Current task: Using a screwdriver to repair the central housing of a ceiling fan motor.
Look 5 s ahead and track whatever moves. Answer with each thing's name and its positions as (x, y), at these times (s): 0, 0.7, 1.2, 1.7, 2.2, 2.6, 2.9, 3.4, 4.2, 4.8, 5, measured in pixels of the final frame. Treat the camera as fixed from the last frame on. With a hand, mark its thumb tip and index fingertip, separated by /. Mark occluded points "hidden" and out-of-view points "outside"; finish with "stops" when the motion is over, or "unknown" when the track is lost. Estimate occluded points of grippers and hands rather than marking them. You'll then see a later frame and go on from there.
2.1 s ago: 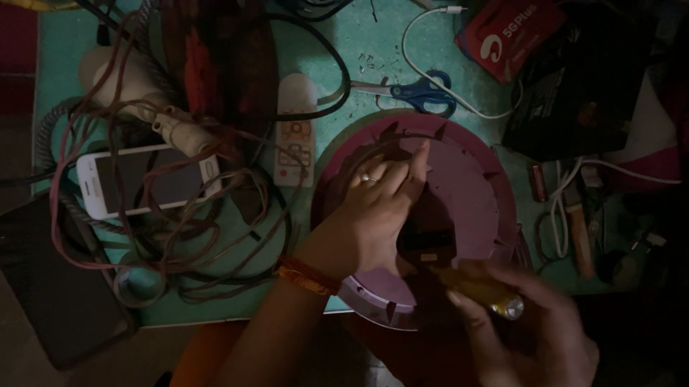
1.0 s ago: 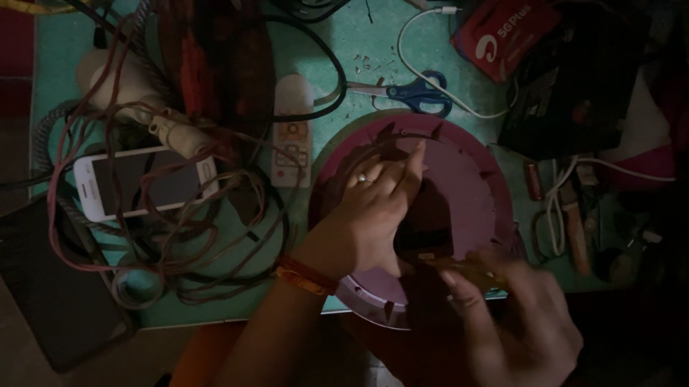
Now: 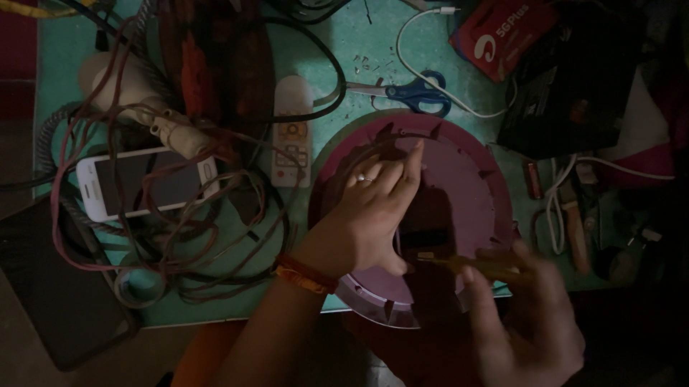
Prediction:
yellow-handled screwdriver: (474, 268) (459, 270) (457, 272) (464, 263) (492, 276) (485, 272) (477, 273) (465, 270) (455, 273) (465, 263) (473, 270)
right hand: (475, 272)/(513, 241) (449, 277)/(480, 246) (451, 276)/(473, 246) (462, 280)/(496, 234) (508, 273)/(549, 265) (495, 270)/(528, 259) (480, 271)/(509, 262) (454, 275)/(485, 253) (443, 279)/(460, 251) (458, 282)/(516, 249) (471, 284)/(544, 264)

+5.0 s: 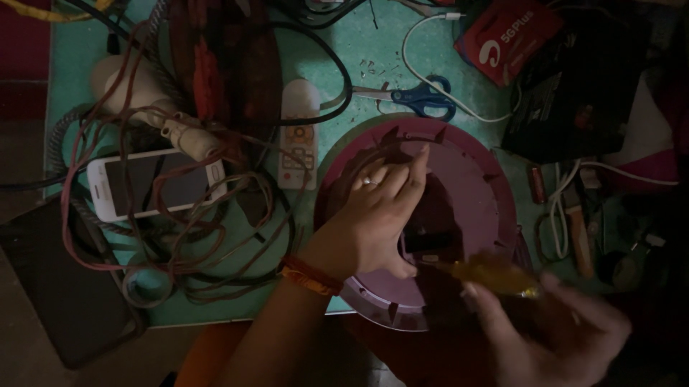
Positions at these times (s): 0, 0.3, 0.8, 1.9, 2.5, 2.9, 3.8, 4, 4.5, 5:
yellow-handled screwdriver: (479, 274) (478, 276) (473, 274) (483, 281) (497, 302) (491, 298) (486, 283) (492, 287) (494, 293) (489, 282)
right hand: (477, 288)/(552, 270) (479, 288)/(555, 278) (469, 282)/(543, 277) (483, 285)/(556, 283) (612, 326)/(575, 304) (553, 305)/(504, 295) (497, 295)/(521, 291) (505, 294)/(531, 295) (510, 298)/(539, 300) (504, 294)/(521, 288)

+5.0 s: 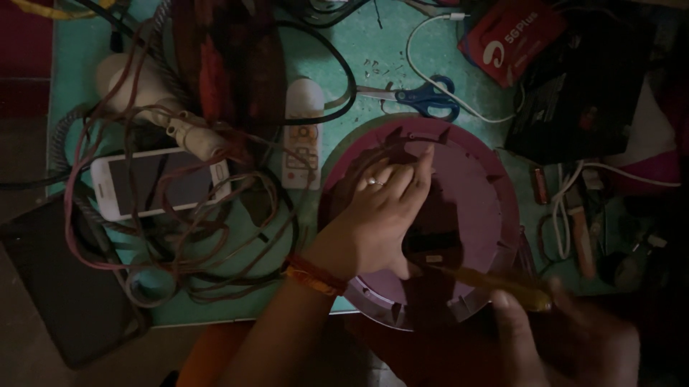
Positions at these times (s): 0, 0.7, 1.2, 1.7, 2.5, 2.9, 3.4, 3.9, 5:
yellow-handled screwdriver: (487, 284) (482, 284) (479, 280) (479, 277) (502, 331) (508, 331) hidden hidden (495, 283)
left hand: (410, 278)/(431, 156) (407, 277)/(428, 153) (412, 276)/(427, 154) (415, 278)/(427, 152) (426, 279)/(441, 153) (427, 275)/(442, 150) (426, 275)/(443, 151) (430, 269)/(445, 148) (432, 271)/(439, 147)
right hand: (502, 296)/(519, 290) (487, 286)/(509, 280) (484, 288)/(518, 280) (480, 283)/(521, 278) (523, 350)/(519, 332) (532, 344)/(529, 331) unknown

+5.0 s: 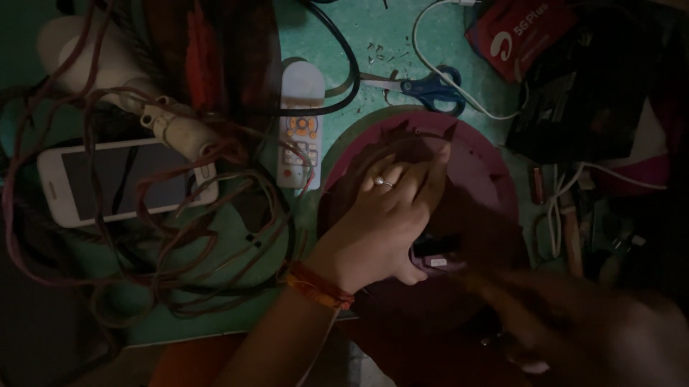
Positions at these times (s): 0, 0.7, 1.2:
right hand: (510, 339)/(478, 289) (504, 316)/(489, 288) (583, 283)/(571, 262)

